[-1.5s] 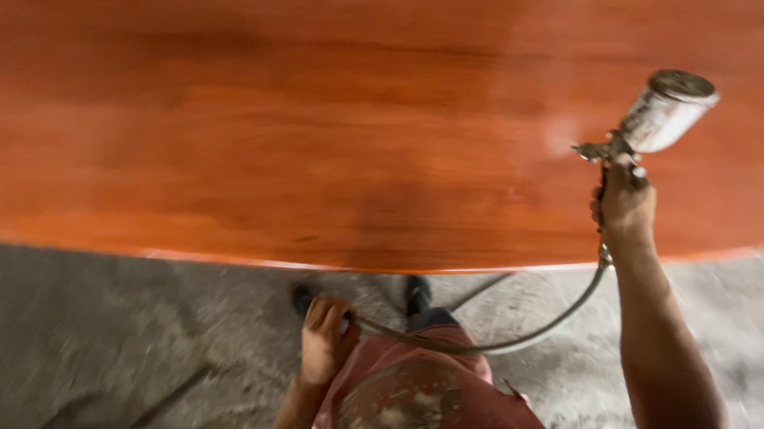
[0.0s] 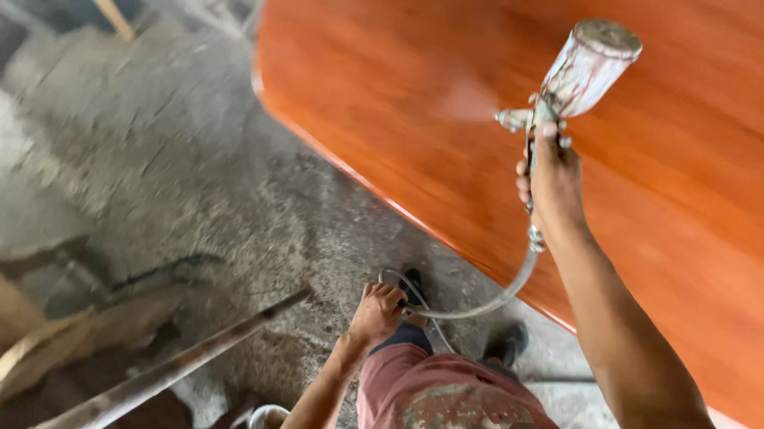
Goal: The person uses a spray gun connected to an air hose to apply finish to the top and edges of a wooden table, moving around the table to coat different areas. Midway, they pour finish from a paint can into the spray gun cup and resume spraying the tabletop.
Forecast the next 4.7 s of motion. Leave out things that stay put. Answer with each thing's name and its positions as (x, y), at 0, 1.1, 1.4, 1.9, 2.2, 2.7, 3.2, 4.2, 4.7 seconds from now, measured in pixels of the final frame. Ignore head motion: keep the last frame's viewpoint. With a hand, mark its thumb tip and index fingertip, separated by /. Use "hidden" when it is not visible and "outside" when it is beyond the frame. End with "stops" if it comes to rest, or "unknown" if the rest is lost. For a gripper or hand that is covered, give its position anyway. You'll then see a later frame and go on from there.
metal spray gun with cup: (556, 105) outside outside outside (641, 214) (320, 54) (531, 194) outside outside
gray air hose: (477, 311) outside outside outside (531, 410) (396, 291) (451, 389) outside outside
left hand: (402, 307)/(401, 302) outside outside (509, 393)/(521, 380) (409, 317)/(414, 302) (327, 306)/(328, 298) (368, 312)/(369, 309) outside (470, 367)/(471, 360)
right hand: (549, 120)/(532, 151) outside outside outside (634, 234)/(614, 236) (320, 54)/(320, 89) (515, 223)/(502, 229) outside outside

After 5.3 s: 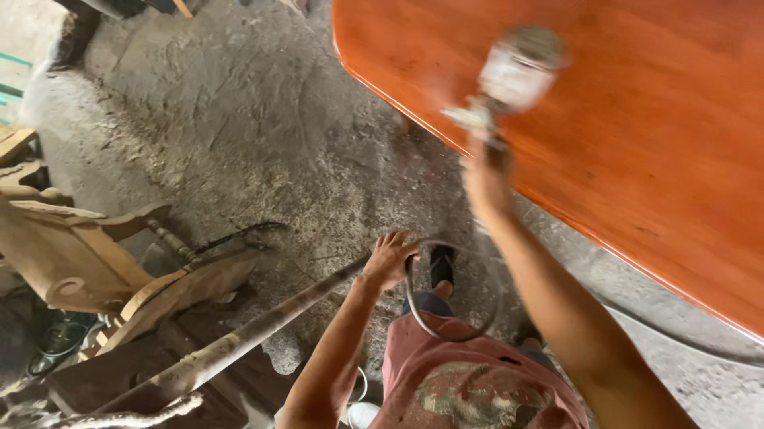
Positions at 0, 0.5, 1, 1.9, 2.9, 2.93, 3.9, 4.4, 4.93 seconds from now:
metal spray gun with cup: (493, 102) (548, 184) outside outside outside outside (618, 154) (377, 64) (605, 122)
gray air hose: (466, 337) (442, 351) outside outside outside outside (529, 346) (463, 274) (504, 314)
left hand: (411, 263)/(421, 251) (427, 279)/(431, 275) (548, 312)/(554, 313) (549, 327)/(552, 326) outside/(685, 420) outside/(694, 425) (433, 270)/(434, 257) (396, 264)/(398, 256) (413, 253)/(416, 245)
right hand: (479, 129)/(470, 152) (529, 223)/(525, 222) outside outside outside outside (604, 187)/(591, 196) (375, 94)/(383, 110) (584, 145)/(570, 161)

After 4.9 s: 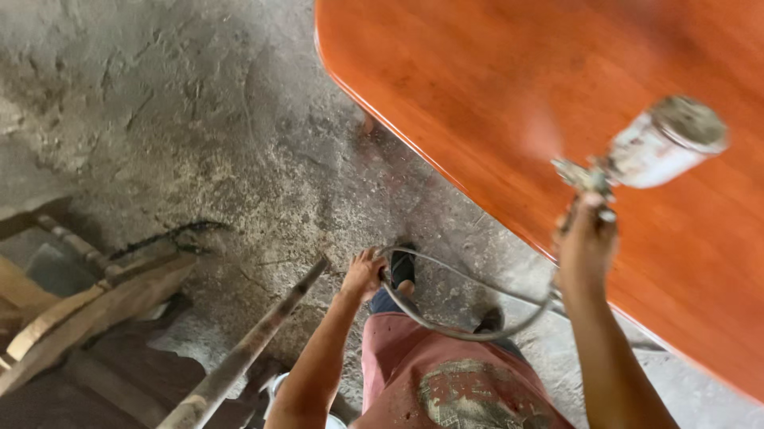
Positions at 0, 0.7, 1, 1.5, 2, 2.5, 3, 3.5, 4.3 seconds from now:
metal spray gun with cup: (615, 170) outside (595, 51) outside outside outside outside outside outside
gray air hose: (477, 337) (409, 213) (467, 262) (561, 341) (653, 392) outside outside outside outside
left hand: (384, 271)/(387, 262) (363, 268)/(372, 266) (384, 268)/(385, 269) (468, 308)/(471, 298) (538, 341)/(535, 329) (573, 350)/(578, 338) (657, 403)/(642, 397) outside outside
right hand: (593, 192)/(572, 203) outside (581, 59)/(556, 91) outside outside outside outside outside outside

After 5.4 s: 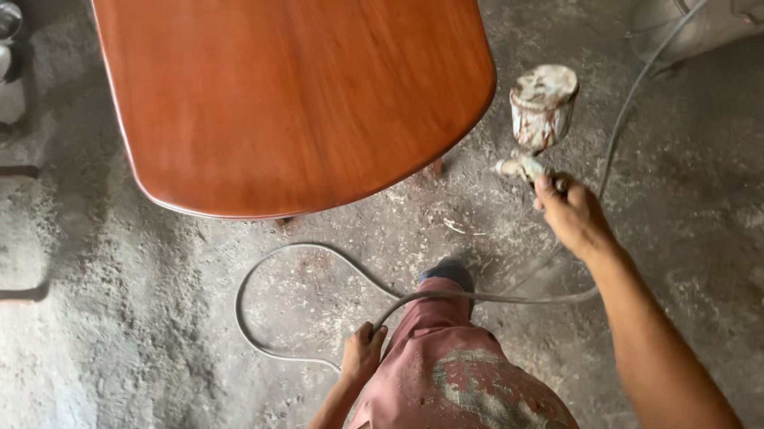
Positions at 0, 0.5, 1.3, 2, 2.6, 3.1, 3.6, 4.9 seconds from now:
metal spray gun with cup: (532, 145) (573, 40) (644, 85) (543, 84) (560, 83) outside outside outside
gray air hose: (477, 297) (511, 191) (573, 249) (585, 206) (556, 179) (547, 74) outside outside
left hand: (383, 328)/(374, 340) (443, 243)/(435, 253) (640, 376)/(628, 385) (629, 273)/(632, 291) (589, 222)/(588, 236) (555, 137)/(561, 149) (531, 19)/(539, 26) outside
right hand: (543, 175)/(540, 202) (590, 74)/(592, 82) (675, 110)/(657, 125) (564, 104)/(562, 102) (595, 90)/(575, 86) outside outside outside

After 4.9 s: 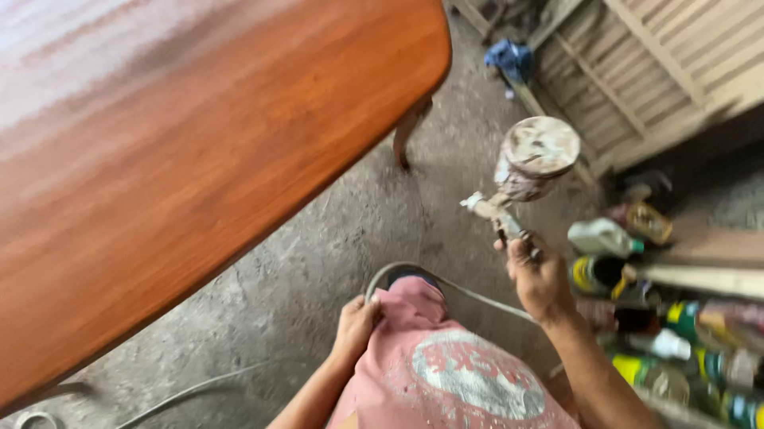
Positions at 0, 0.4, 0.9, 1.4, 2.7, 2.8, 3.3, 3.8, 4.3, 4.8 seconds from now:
metal spray gun with cup: (511, 193) (500, 54) outside outside outside outside outside outside (65, 46) outside
gray air hose: (430, 274) (479, 182) (498, 111) (492, 56) (408, 120) (395, 116) (345, 60) (231, 158) outside outside
left hand: (377, 299)/(380, 309) (442, 224)/(446, 232) (462, 155)/(464, 167) (495, 132)/(497, 145) (439, 252)/(437, 256) (416, 258)/(414, 262) (295, 160)/(290, 163) (163, 285)/(154, 291) outside outside
right hand: (512, 243)/(497, 249) (513, 80)/(516, 100) (561, 11)/(559, 30) outside outside outside outside outside (60, 39)/(97, 77) outside

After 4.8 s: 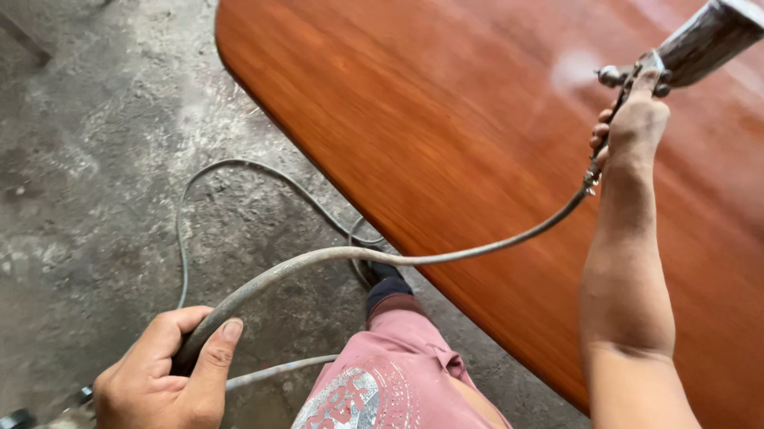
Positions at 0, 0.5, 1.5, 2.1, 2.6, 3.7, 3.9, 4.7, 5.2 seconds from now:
metal spray gun with cup: (654, 69) outside (572, 37) outside outside outside outside outside outside
gray air hose: (400, 260) (267, 146) (341, 215) (528, 391) outside outside outside outside outside
left hand: (227, 326)/(213, 319) (133, 247)/(118, 251) (168, 278)/(156, 275) (376, 406)/(366, 396) outside outside outside outside outside
right hand: (662, 64)/(623, 101) outside (582, 38)/(547, 72) outside outside outside outside outside outside

